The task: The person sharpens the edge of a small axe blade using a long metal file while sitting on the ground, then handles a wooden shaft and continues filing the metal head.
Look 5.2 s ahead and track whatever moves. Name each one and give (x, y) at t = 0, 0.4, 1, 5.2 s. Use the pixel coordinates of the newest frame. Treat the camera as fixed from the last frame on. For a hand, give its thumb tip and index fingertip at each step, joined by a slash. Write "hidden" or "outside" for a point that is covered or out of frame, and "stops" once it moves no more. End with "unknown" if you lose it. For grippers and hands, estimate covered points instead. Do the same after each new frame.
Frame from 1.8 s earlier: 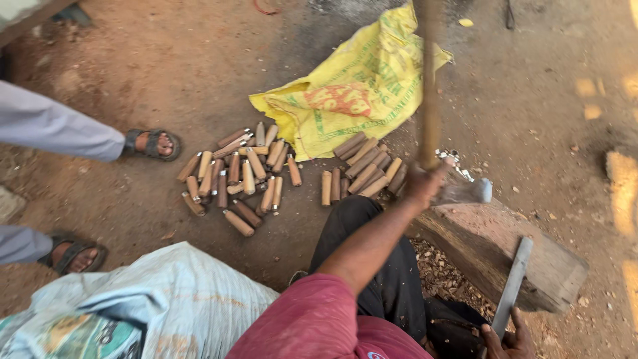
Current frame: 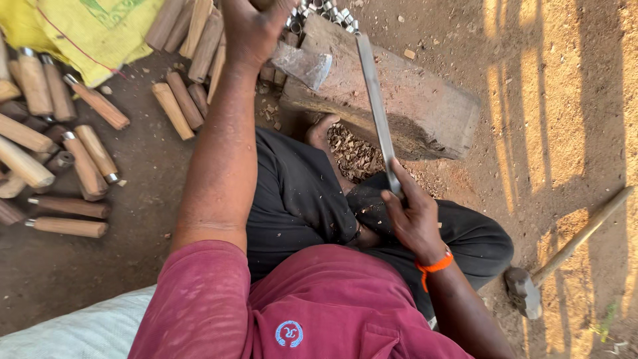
small axe with long wooden handle: (261, 4) (285, 67) outside hidden
long flat metal file: (381, 125) (329, 99) (334, 102) (307, 71)
right hand: (386, 193)/(399, 158) (355, 168)/(354, 132) (360, 170)/(361, 136) (331, 133)/(325, 97)

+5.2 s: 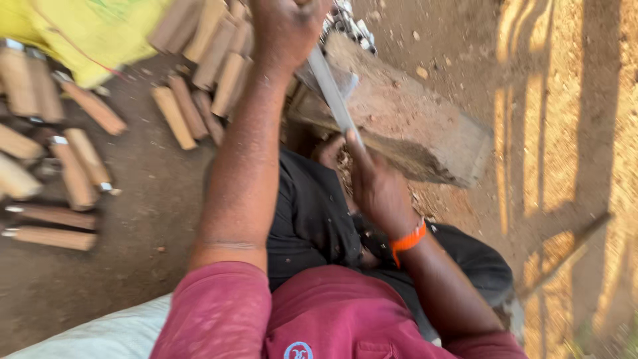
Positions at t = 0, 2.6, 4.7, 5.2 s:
long flat metal file: (339, 108) (345, 105) (346, 95) (341, 88)
right hand: (357, 174)/(356, 137) (362, 166)/(360, 128) (361, 149)/(358, 112) (357, 143)/(353, 112)

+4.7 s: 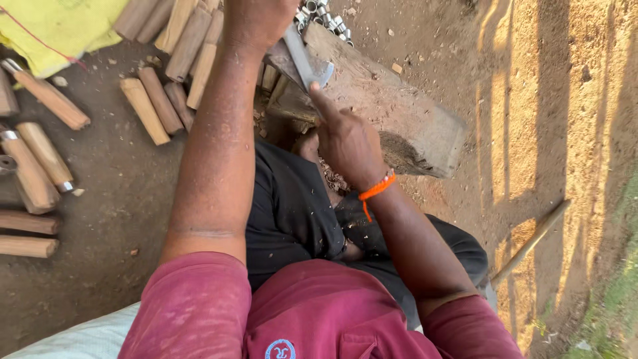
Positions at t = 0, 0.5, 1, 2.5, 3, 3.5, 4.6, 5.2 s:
long flat metal file: (304, 68) (299, 60) (305, 57) (312, 89) (311, 76) (324, 58) (327, 67) (327, 67)
right hand: (323, 127)/(318, 87) (319, 121)/(313, 87) (331, 122)/(325, 89) (335, 154)/(329, 115) (336, 138)/(331, 103) (341, 116)/(338, 79) (351, 136)/(348, 93) (351, 130)/(346, 100)

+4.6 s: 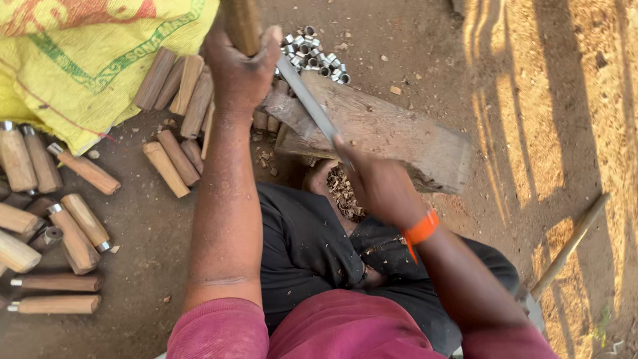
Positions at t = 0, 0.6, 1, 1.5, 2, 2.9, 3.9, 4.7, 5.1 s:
small axe with long wooden handle: (242, 25) (244, 26) (241, 29) (247, 33) (239, 35) hidden (236, 28) outside outside
long flat metal file: (315, 110) (316, 109) (311, 128) (313, 116) (311, 102) (310, 106) (313, 102) (321, 110) (314, 103)
left hand: (272, 32)/(261, 27) (276, 34)/(263, 36) (273, 30)/(260, 40) (275, 33)/(261, 33) (267, 31)/(257, 38) unknown
right hand: (347, 169)/(337, 130) (346, 163)/(339, 135) (347, 180)/(339, 152) (343, 171)/(335, 144) (337, 157)/(330, 128) (331, 163)/(323, 130) (339, 153)/(329, 124) (338, 149)/(330, 120) (336, 150)/(330, 126)

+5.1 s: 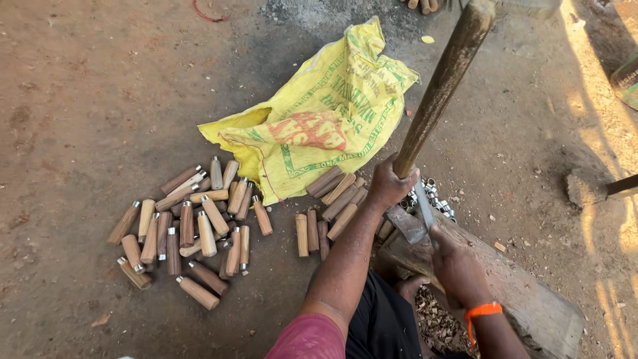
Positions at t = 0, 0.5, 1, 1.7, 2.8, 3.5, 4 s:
small axe with long wooden handle: (431, 112) (427, 114) (423, 113) (364, 167) (408, 279) (423, 286) (486, 247)
long flat metal file: (427, 213) (421, 227) (495, 266) (515, 316) (496, 296) stops
left hand: (416, 171)/(410, 168) (417, 173)/(409, 169) (413, 172)/(407, 171) (423, 224)/(413, 227) (430, 277)/(426, 305) (442, 280)/(433, 300) (509, 292)/(492, 279)
right hand: (434, 255)/(434, 236) (431, 271)/(429, 252) (486, 313)/(503, 288) outside outside outside outside

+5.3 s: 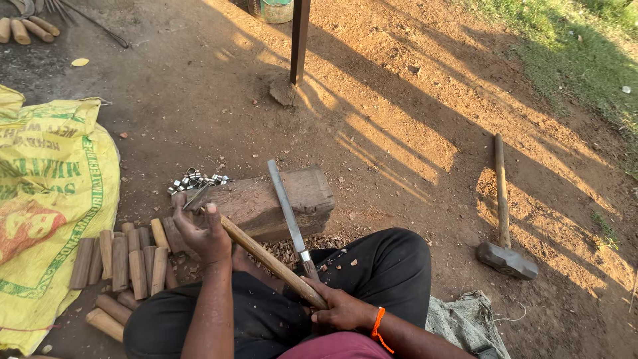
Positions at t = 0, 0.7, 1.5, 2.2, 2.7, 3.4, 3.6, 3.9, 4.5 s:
small axe with long wooden handle: (267, 259) (265, 254) (272, 251) (284, 246) (282, 250) (283, 247) (282, 248) (282, 251) (286, 253)
left hand: (208, 205)/(179, 199) (201, 197)/(193, 197) (222, 184)/(214, 180) (227, 193)/(220, 194) (217, 215)/(210, 217) (301, 328)/(302, 323) (301, 326)/(301, 321) (314, 325)/(311, 319) (314, 325)/(312, 319)
right hand: (315, 319)/(301, 277) (317, 318)/(303, 275) (319, 316)/(309, 275) (334, 299)/(327, 265) (329, 319)/(316, 277) (323, 305)/(310, 266) stops

